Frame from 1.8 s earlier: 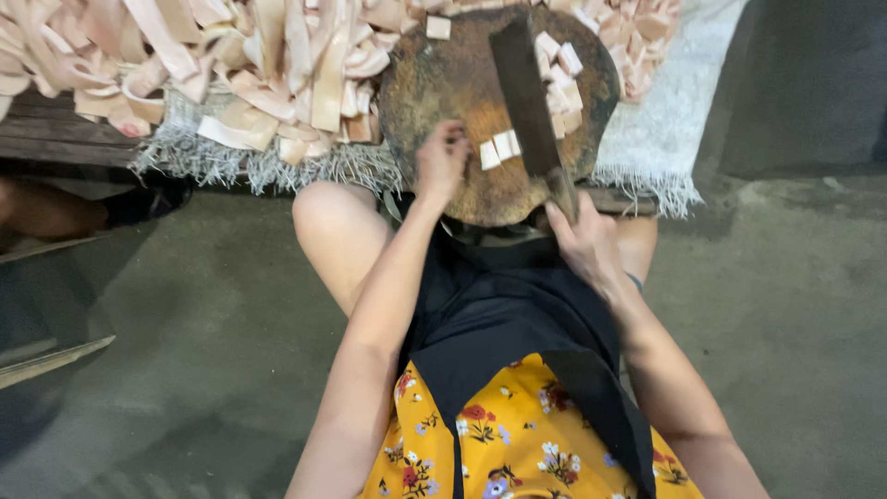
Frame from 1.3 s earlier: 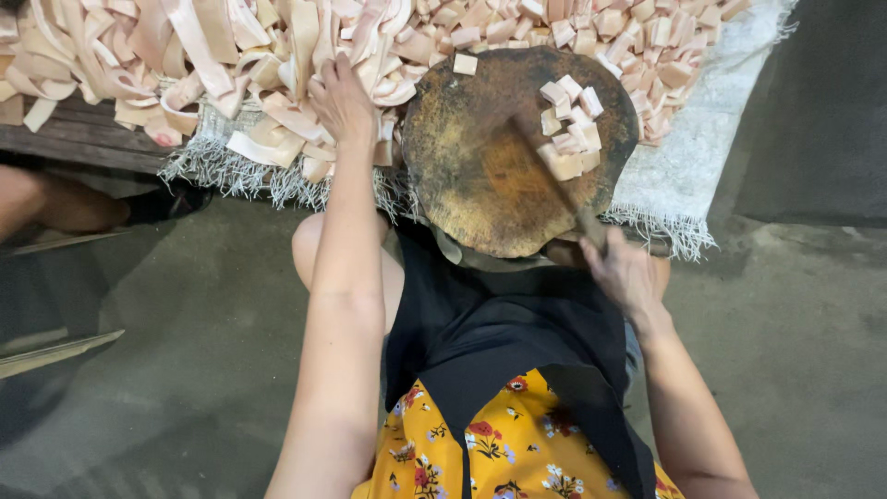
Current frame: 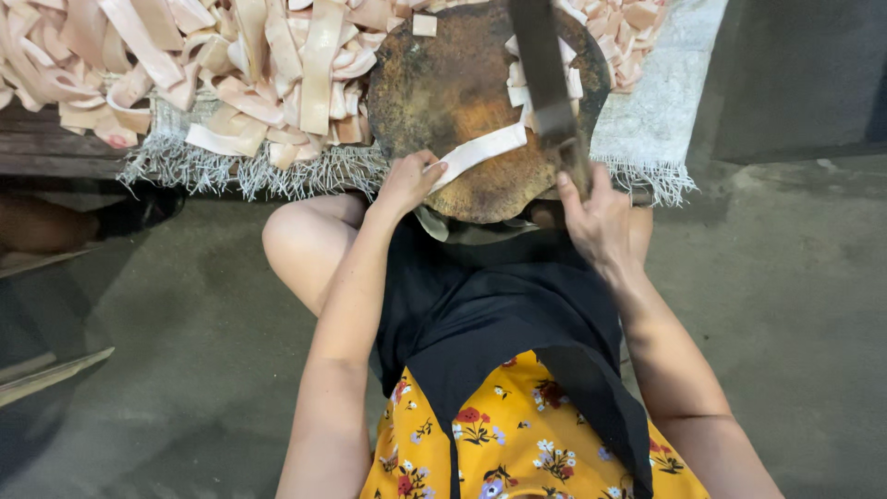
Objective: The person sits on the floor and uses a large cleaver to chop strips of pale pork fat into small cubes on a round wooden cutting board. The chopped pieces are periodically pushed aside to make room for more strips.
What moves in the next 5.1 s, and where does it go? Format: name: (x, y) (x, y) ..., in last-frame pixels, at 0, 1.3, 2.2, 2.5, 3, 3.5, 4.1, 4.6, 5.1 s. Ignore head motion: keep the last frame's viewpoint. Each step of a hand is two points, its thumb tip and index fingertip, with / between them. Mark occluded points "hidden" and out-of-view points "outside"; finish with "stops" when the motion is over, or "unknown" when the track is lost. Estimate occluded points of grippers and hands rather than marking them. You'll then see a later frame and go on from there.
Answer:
large cleaver: (545, 76) (510, 107) (563, 72) (488, 120) (555, 69) (511, 100) (499, 113) (495, 94) (526, 78)
left hand: (442, 166)/(433, 169) (449, 161)/(443, 161) (467, 149)/(461, 149) (456, 154)/(449, 151) (455, 152)/(448, 149) (453, 157)/(447, 147) (458, 153)/(451, 148) (464, 149)/(457, 143) (469, 146)/(469, 142)
right hand: (565, 178)/(584, 170) (539, 184)/(556, 181) (569, 171)/(585, 172) (515, 194)/(538, 188) (570, 162)/(585, 160) (544, 186)/(562, 181) (533, 193)/(549, 186) (519, 190)/(538, 178) (544, 185)/(562, 170)

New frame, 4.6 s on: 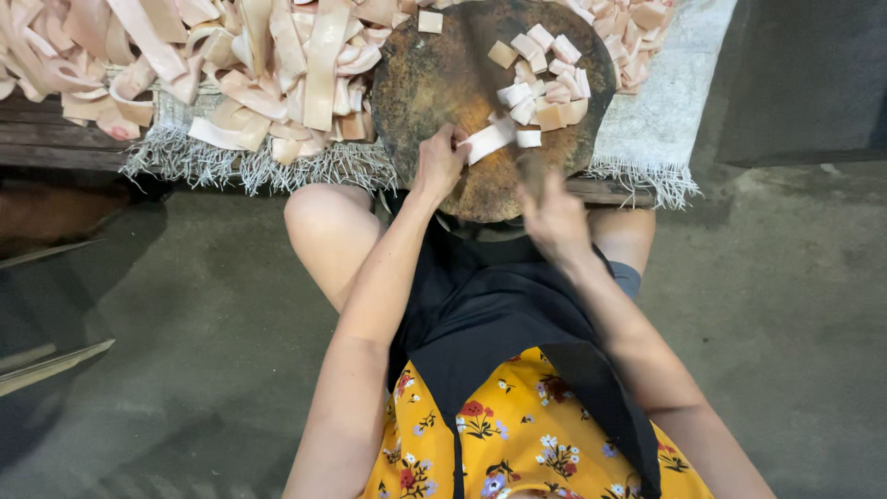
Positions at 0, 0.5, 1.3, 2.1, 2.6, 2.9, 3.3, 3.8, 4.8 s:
large cleaver: (502, 90) (535, 74) (492, 123) (540, 93) (536, 98) (556, 64) (505, 100) (522, 79) (519, 87)
long flat pork fat strip: (323, 67) (323, 67) (323, 67) (359, 38) (467, 140) (465, 140) (465, 145) stops
bunch of pork fat cubes: (549, 80) (549, 80) (549, 80) (572, 84) (561, 76) stops
left hand: (468, 145)/(461, 139) (474, 142)/(473, 138) (400, 104)/(390, 87) (359, 43)/(363, 46) (448, 153)/(440, 158) (445, 150)/(437, 147) (444, 152)/(439, 146) (451, 156)/(444, 150) (460, 148)/(452, 142)
right hand: (524, 187)/(543, 176) (550, 182)/(568, 168) (545, 219)/(566, 217) (559, 183)/(579, 179) (555, 185)/(571, 183) (554, 169)/(572, 157) (539, 179)/(554, 175) (537, 181)/(556, 174) (545, 175)/(556, 179)

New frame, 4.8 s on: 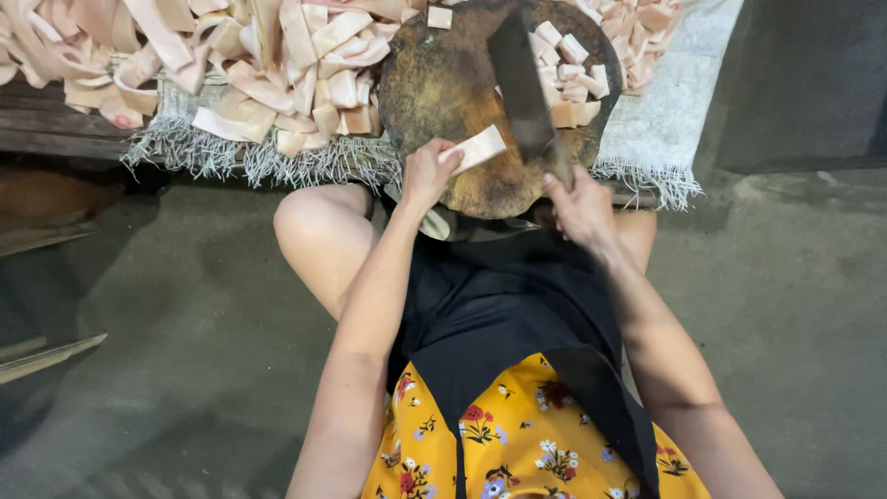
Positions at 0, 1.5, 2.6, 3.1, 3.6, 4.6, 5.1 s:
large cleaver: (523, 90) (544, 72) (485, 106) (516, 71) (539, 115) (495, 77) (505, 99)
long flat pork fat strip: (473, 150) (473, 151) (474, 146) (468, 97) (466, 103) (465, 135) (469, 138)
left hand: (462, 150)/(454, 143) (455, 155)/(447, 149) (459, 146)/(451, 137) (456, 136)/(446, 115) (451, 116)/(455, 90) (450, 141)/(444, 134) (452, 144)/(447, 136)
right hand: (547, 177)/(558, 182) (558, 165)/(573, 165) (517, 191)/(536, 189) (545, 175)/(556, 167) (559, 215)/(567, 214) (522, 181)/(539, 171) (535, 192)/(544, 187)

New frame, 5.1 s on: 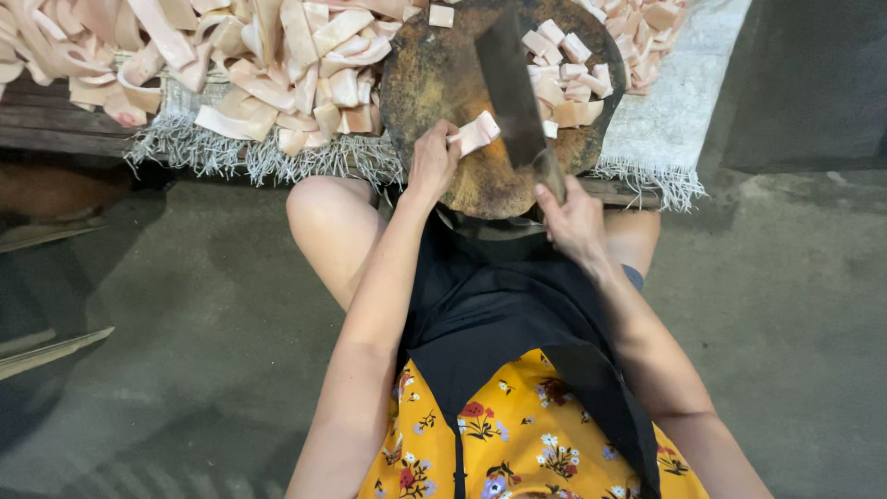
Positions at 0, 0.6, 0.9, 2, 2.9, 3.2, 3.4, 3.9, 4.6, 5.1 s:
large cleaver: (511, 94) (501, 106) (537, 69) (480, 106) (626, 49) outside outside outside (569, 133) (546, 135)
bunch of pork fat cubes: (563, 78) (563, 78) (563, 78) (563, 78) outside outside hidden hidden hidden hidden
small pork fat cube: hidden hidden hidden hidden hidden hidden outside outside (555, 85) hidden
left hand: (457, 140)/(452, 132) (454, 150)/(446, 139) (465, 144)/(458, 136) (471, 146)/(465, 131) (578, 99)/(588, 34) (566, 0)/outside outside unknown
right hand: (540, 188)/(549, 184) (533, 188)/(549, 185) (545, 179)/(564, 166) (519, 188)/(533, 184) (599, 146)/(609, 151) (606, 92)/(625, 96) (612, 79)/(627, 83) (633, 125)/(645, 130) (578, 224)/(578, 229) (568, 232)/(572, 236)

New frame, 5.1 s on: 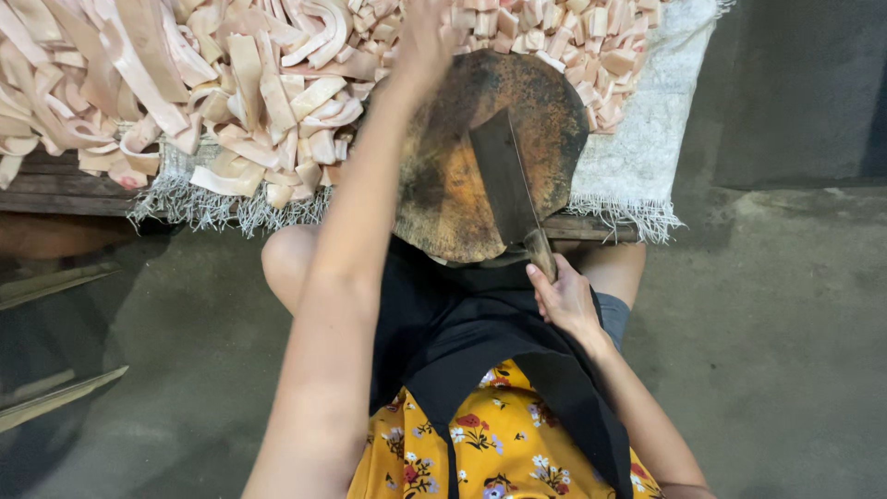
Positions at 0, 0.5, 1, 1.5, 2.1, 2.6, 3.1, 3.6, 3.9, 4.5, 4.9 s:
large cleaver: (504, 177) (513, 176) (511, 171) (514, 171) (515, 163) (538, 158) (534, 141) (509, 140) (526, 111) (512, 128) (525, 109)
long narrow pork fat strip: (335, 35) (335, 35) (334, 22) (301, 42) (314, 113) (379, 90) (468, 167) (467, 178) (467, 166) (461, 168) (468, 167)
left hand: (455, 34)/(445, 3) (402, 51)/(402, 36) (357, 63)/(327, 36) (312, 87)/(317, 45) (300, 108)/(276, 103) (361, 54)/(356, 66) (425, 181)/(418, 173) (427, 183)/(420, 174) (430, 182)/(426, 171) (421, 177)/(421, 164) (429, 176)/(430, 165)
right hand: (532, 269)/(538, 272) (535, 262)/(553, 261) (533, 260)/(553, 258) (535, 259)/(555, 255) (537, 244)/(552, 248) (548, 242)/(565, 241) (547, 230)/(566, 230) (528, 211)/(553, 205) (545, 197)/(565, 192) (538, 206)/(558, 199) (529, 195)/(548, 187)

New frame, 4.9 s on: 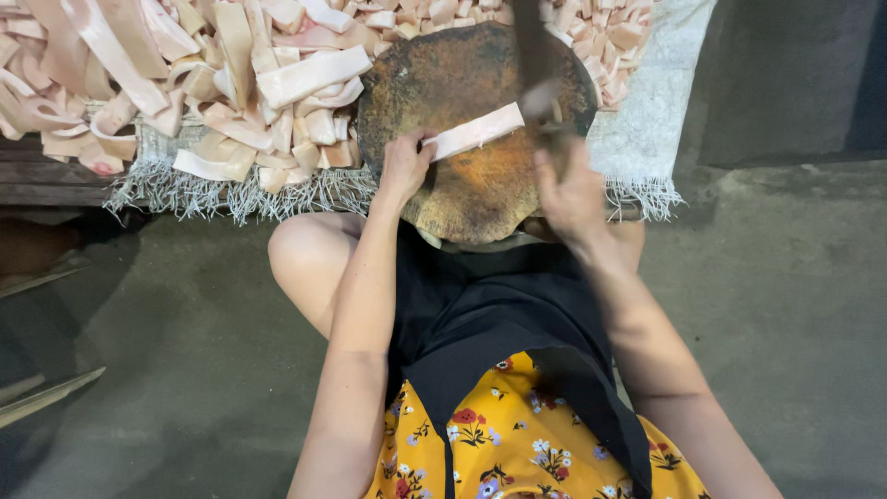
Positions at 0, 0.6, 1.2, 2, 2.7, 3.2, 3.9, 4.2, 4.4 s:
large cleaver: (535, 67) (578, 51) (556, 59) (576, 64) (561, 71) (517, 82) (512, 91) (487, 174) (506, 163)
long narrow pork fat strip: (473, 132) (469, 134) (472, 140) (478, 145) (486, 145) (489, 145) (487, 146) (487, 146) (496, 134)
left hand: (431, 143)/(431, 132) (435, 144)/(434, 132) (447, 148)/(446, 136) (464, 149)/(458, 139) (473, 151)/(467, 142) (475, 145)/(472, 136) (446, 136)/(444, 121) (287, 81)/(253, 63) (295, 76)/(262, 63)
right hand: (539, 157)/(557, 149) (569, 153)/(582, 145) (562, 164)/(575, 163) (563, 168)/(578, 161) (556, 179)/(570, 179) (540, 181)/(553, 180) (537, 188)/(548, 187) (552, 249)/(565, 232) (562, 233)/(578, 222)

